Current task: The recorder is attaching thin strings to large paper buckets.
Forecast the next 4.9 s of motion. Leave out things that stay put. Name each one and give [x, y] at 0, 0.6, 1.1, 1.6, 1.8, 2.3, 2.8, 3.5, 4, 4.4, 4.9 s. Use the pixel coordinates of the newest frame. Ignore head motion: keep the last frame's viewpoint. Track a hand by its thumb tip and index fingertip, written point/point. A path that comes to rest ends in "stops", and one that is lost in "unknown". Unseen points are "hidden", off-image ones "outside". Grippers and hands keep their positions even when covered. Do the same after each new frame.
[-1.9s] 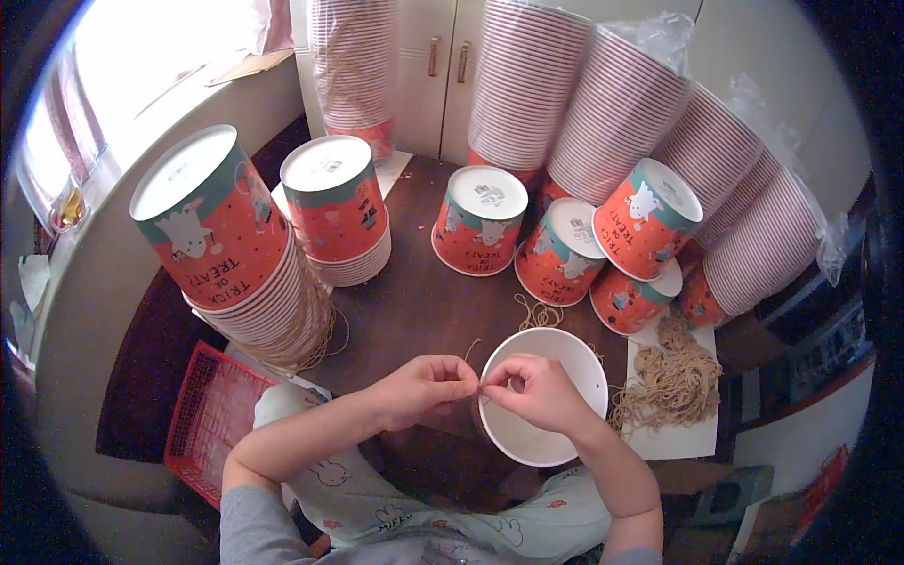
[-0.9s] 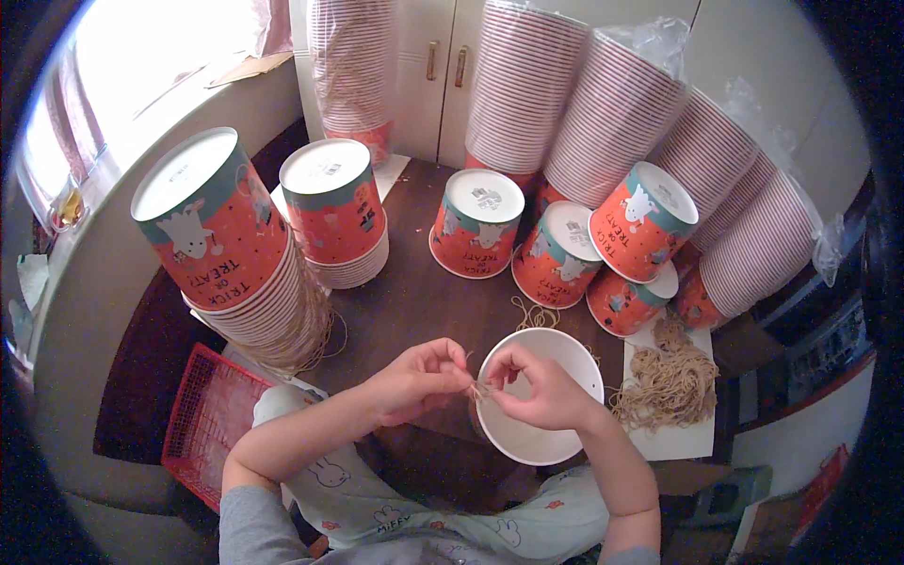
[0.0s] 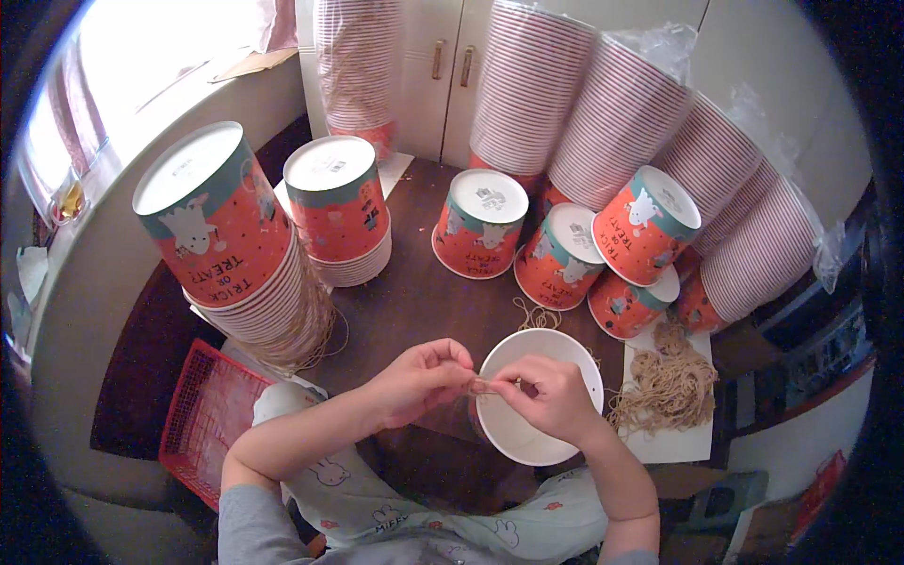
thin tan string: [483, 386] [486, 384] [478, 385] [483, 383] [484, 385] [498, 386] [539, 385] [500, 392] [494, 383] stops
left hand: [464, 378]/[465, 363] [484, 391]/[487, 388] [469, 378]/[474, 359] [472, 391]/[478, 375] [475, 390]/[476, 386] [482, 390]/[483, 389] [486, 394]/[486, 394] [490, 399]/[489, 390] [483, 386]/[476, 382] [476, 381]/[473, 380] [476, 378]/[476, 373]
right hand: [494, 390]/[498, 384] [501, 381]/[504, 377] [491, 387]/[491, 381] [495, 386]/[495, 379] [493, 390]/[496, 382] [506, 399]/[506, 371] [598, 386]/[594, 355] [508, 387]/[507, 382] [502, 377]/[499, 385] [500, 379]/[495, 380] [502, 376]/[494, 374]

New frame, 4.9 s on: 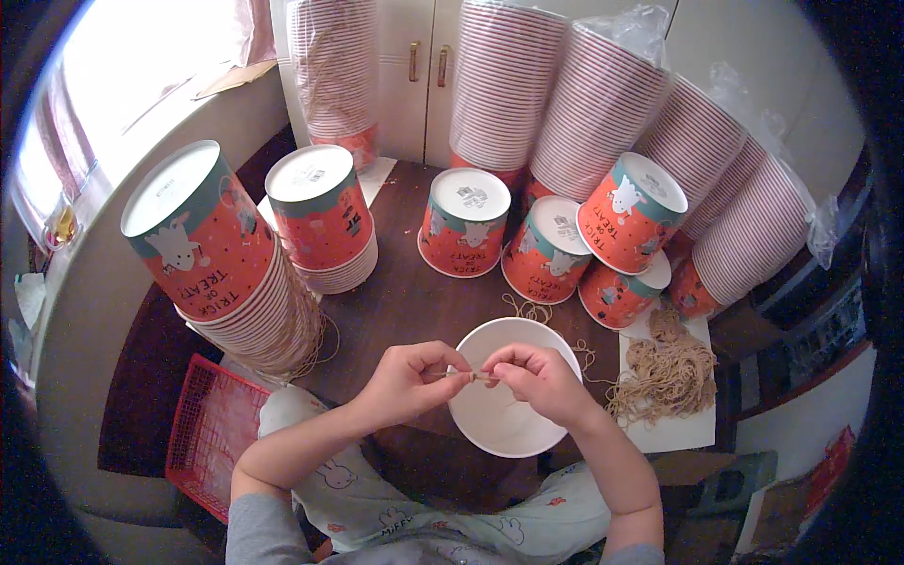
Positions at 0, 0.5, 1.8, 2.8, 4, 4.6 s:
thin tan string: [480, 376] [474, 376] [476, 374] [478, 379] [446, 452] [437, 479]
left hand: [464, 377]/[463, 373] [463, 376]/[463, 371] [462, 384]/[465, 374] [467, 377]/[469, 370] [420, 439]/[421, 430] [420, 522]/[430, 520]
right hand: [489, 373]/[482, 372] [482, 385]/[486, 373] [488, 379]/[491, 373] [489, 385]/[494, 379] [451, 503]/[460, 489] [420, 538]/[430, 534]

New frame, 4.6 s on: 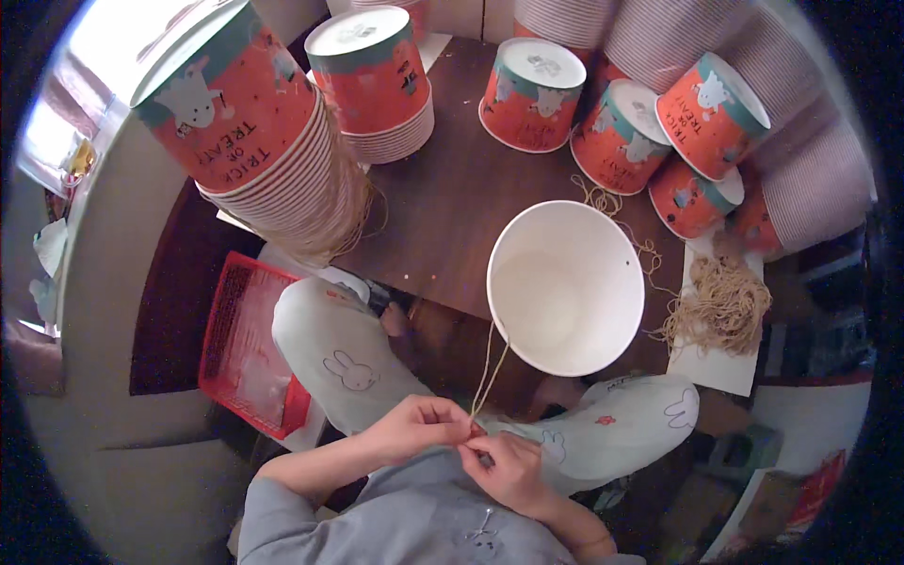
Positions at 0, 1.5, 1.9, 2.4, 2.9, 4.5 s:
orange paper bucket with white inside: [565, 288] [565, 288] [565, 288] [545, 292] [615, 296] [621, 302]
thin tan string: [487, 379] [475, 417] [543, 398] [636, 383] [679, 271] [583, 254]
left hand: [464, 429]/[474, 428] [482, 369]/[487, 375] [470, 325]/[461, 328] [565, 236]/[583, 218] [559, 280]/[558, 225] [575, 259]/[573, 240]
right hand: [461, 448]/[473, 444] [477, 501]/[474, 496] [643, 480]/[645, 463] [788, 448]/[786, 465] [654, 261]/[661, 254] [590, 261]/[590, 254]

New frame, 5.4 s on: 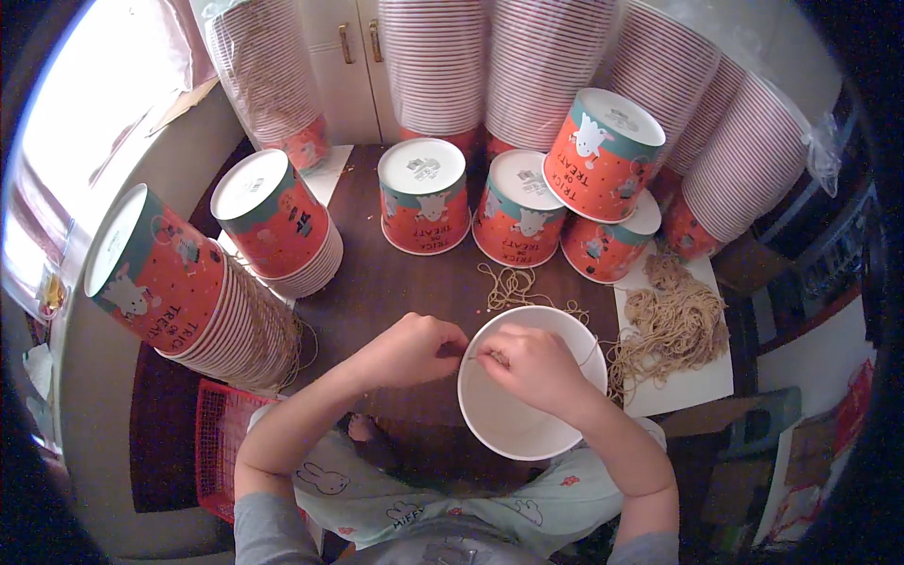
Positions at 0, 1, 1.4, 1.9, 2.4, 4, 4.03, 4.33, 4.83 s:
thin tan string: [477, 357] [457, 352] [502, 338] [495, 337] [475, 340] [466, 354] stops
left hand: [454, 362]/[464, 350] [392, 314]/[399, 311] [491, 338]/[498, 335] [489, 351]/[489, 356] [465, 334]/[461, 333] [453, 367]/[457, 353] [452, 364]/[455, 351] [452, 349]/[458, 335] [463, 350]/[468, 339]
right hand: [484, 359]/[488, 351] [508, 369]/[512, 346] [528, 349]/[514, 345] [510, 355]/[503, 345] [499, 371]/[509, 371] [479, 357]/[484, 348] stops

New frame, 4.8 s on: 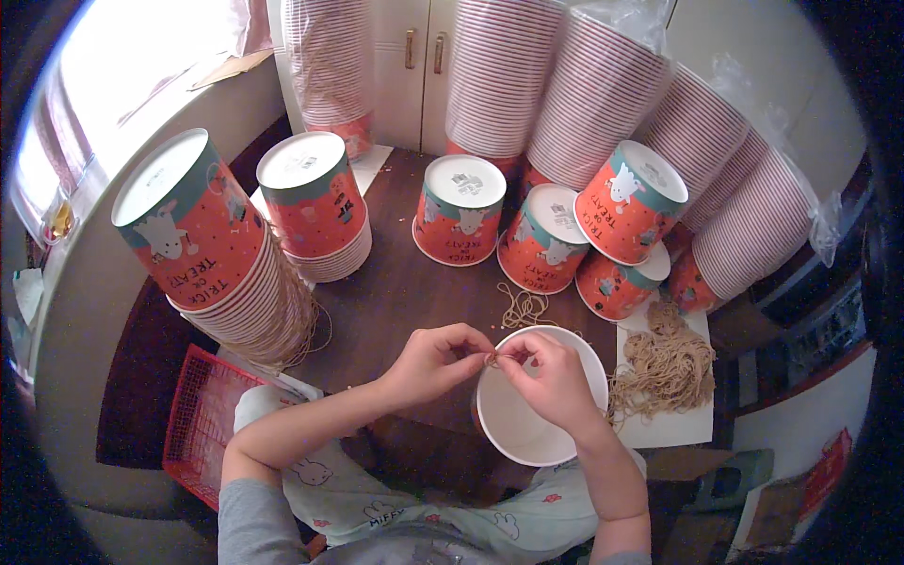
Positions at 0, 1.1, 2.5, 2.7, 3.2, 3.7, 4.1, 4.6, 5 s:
left hand: [483, 357]/[488, 347] [481, 355]/[479, 341] [485, 366]/[490, 359] [486, 361]/[492, 349] [476, 347]/[483, 334] [484, 370]/[483, 369] [484, 362]/[485, 362] [481, 347]/[480, 346] [478, 343]/[476, 345]
right hand: [501, 360]/[508, 354] [502, 371]/[503, 361] [507, 362]/[511, 356] [503, 364]/[506, 359] [498, 374]/[501, 369] [503, 374]/[510, 366] [500, 376]/[507, 368] [501, 377]/[506, 372] [506, 376]/[511, 374]

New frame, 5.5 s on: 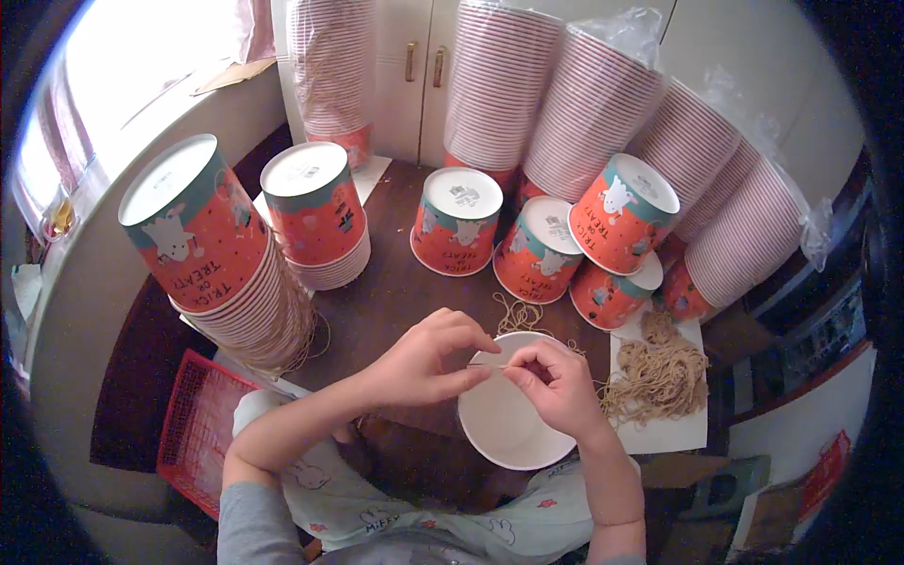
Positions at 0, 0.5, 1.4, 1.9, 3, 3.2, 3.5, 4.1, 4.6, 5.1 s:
orange paper bucket with white inside: [524, 401] [524, 401] [541, 389] [545, 390] [561, 407] [534, 426] [464, 508] hidden [124, 169] [130, 238]
thin tan string: [497, 366] [508, 362] [581, 333] [577, 321] [577, 336] [571, 366] [490, 433] [179, 332] [248, 294] [276, 313]
left hand: [482, 372]/[487, 357] [483, 373]/[484, 364] [466, 383]/[468, 376] [473, 380]/[477, 369] [501, 329]/[486, 332] [493, 347]/[472, 338] [487, 382]/[470, 358] [92, 179]/[77, 202] [137, 236]/[130, 240] [159, 192]/[129, 141]
right hand: [507, 374]/[513, 364] [516, 356]/[529, 355] [627, 302]/[614, 306] [608, 313]/[608, 300] [606, 333]/[607, 325] [605, 362]/[606, 354] [539, 412]/[535, 404] [231, 387]/[201, 369] [256, 338]/[241, 322] [293, 351]/[278, 330]

